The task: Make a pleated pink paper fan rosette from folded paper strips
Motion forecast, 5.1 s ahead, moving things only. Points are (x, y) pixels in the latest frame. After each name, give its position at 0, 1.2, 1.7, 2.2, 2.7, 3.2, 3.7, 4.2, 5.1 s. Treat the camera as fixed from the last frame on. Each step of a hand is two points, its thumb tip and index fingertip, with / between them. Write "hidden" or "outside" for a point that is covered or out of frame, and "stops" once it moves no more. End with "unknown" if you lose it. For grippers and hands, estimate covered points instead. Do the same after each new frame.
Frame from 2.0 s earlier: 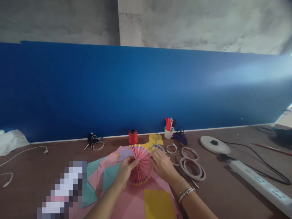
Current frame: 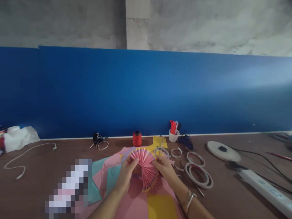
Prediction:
pleated pink paper fan rosette: (145, 167) (154, 193) (134, 148) (127, 149) (125, 150) (125, 149) (125, 149) (125, 149) (128, 148)
dark-handled scissors: hidden (169, 165) (161, 167) (158, 165) (145, 166) (144, 168) (144, 167) (145, 167) (146, 164)
left hand: (139, 158)/(141, 159) (151, 181)/(154, 182) (132, 155)/(132, 155) (126, 156)/(124, 156) (124, 158)/(123, 158) (124, 158)/(124, 159) (125, 157)/(124, 158) (125, 157)/(124, 157) (128, 156)/(126, 160)
right hand: (151, 160)/(154, 164) (150, 167)/(142, 164) (165, 163)/(163, 161) (163, 169)/(160, 161) (148, 170)/(143, 164) (147, 173)/(142, 169) (147, 173)/(142, 168) (148, 173)/(143, 167) (150, 171)/(144, 165)

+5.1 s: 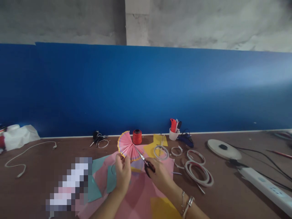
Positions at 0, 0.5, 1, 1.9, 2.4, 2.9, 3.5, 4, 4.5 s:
left hand: (128, 155)/(126, 158) (129, 156)/(127, 160) (129, 156)/(127, 159) (132, 153)/(133, 154) stops
right hand: (150, 169)/(144, 163) (150, 168)/(144, 163) (151, 165)/(145, 160) (150, 167)/(144, 160) (149, 168)/(143, 161) (149, 169)/(143, 161) (150, 167)/(144, 160) (152, 167)/(145, 160) (152, 164)/(149, 157)

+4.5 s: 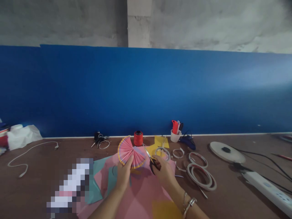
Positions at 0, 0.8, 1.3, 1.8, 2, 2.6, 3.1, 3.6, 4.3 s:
pleated pink paper fan rosette: (130, 152) (147, 164) (148, 164) (149, 164) (148, 164) (149, 163) (149, 164) (149, 163) (148, 171)
dark-handled scissors: (152, 161) (157, 175) stops
left hand: (134, 156)/(133, 155) (146, 166)/(146, 161) (140, 163)/(141, 167) (141, 162)/(143, 162) (142, 162)/(141, 164) (138, 157)/(138, 163) (144, 164)/(144, 163) (141, 162)/(137, 151) (144, 168)/(146, 172)
right hand: (153, 166)/(151, 159) (152, 158)/(150, 166) (150, 161)/(152, 166) (151, 159)/(153, 165) (151, 161)/(151, 165) (152, 159)/(155, 166) (151, 161)/(151, 163) (151, 160)/(151, 162) (146, 167)/(150, 170)

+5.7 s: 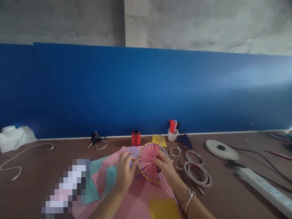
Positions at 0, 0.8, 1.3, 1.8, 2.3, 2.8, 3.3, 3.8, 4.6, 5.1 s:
pleated pink paper fan rosette: (150, 161) (138, 161) (136, 159) (135, 158) (136, 159) (144, 167) (148, 172) (148, 172) (134, 154) (144, 168)
left hand: (136, 159)/(135, 162) (135, 155)/(135, 157) (132, 154)/(133, 154) (132, 154)/(133, 154) (134, 155)/(133, 156) (139, 162)/(139, 159) (143, 167)/(144, 164) (143, 167)/(144, 163) (131, 153)/(131, 151) (141, 160)/(141, 159)
right hand: (152, 159)/(153, 159) (147, 169)/(146, 165) (150, 164)/(149, 164) (147, 172)/(147, 167) (149, 171)/(147, 167) (157, 158)/(157, 153) (156, 157)/(153, 154) (156, 156)/(154, 156) (152, 159)/(152, 161) (156, 153)/(156, 157)

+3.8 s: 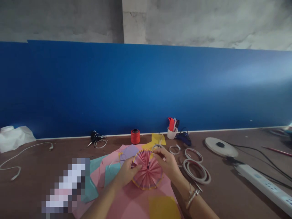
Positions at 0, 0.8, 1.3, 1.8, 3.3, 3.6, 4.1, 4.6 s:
pleated pink paper fan rosette: (147, 170) (133, 152) (144, 166) (136, 156) (140, 157) (142, 148) (140, 154) (139, 158)
left hand: (142, 165)/(143, 161) (130, 151)/(130, 149) (140, 158)/(140, 157) (125, 148)/(130, 150) (119, 146)/(127, 150) (134, 154)/(141, 151) (137, 156)/(139, 154) (132, 154)/(130, 150)

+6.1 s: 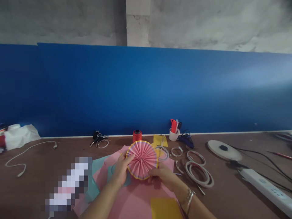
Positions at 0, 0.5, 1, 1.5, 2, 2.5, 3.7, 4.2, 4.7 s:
pleated pink paper fan rosette: (142, 160) (148, 160) (149, 161) (147, 160) (145, 156) (143, 152) (144, 148) (143, 149) (145, 152)
left hand: (135, 155)/(135, 150) (137, 163)/(136, 154) (135, 162)/(138, 160) (135, 159)/(137, 159) (133, 156)/(134, 157) (131, 151)/(132, 149) (144, 161)/(143, 155) (145, 165)/(145, 160) (144, 166)/(143, 165)
right hand: (148, 173)/(147, 172) (158, 168)/(160, 169) (161, 168)/(162, 167) (158, 167)/(157, 159) (158, 156)/(162, 155) (152, 159)/(158, 156) (148, 160)/(152, 156) (147, 163)/(150, 156) (149, 164)/(150, 157)

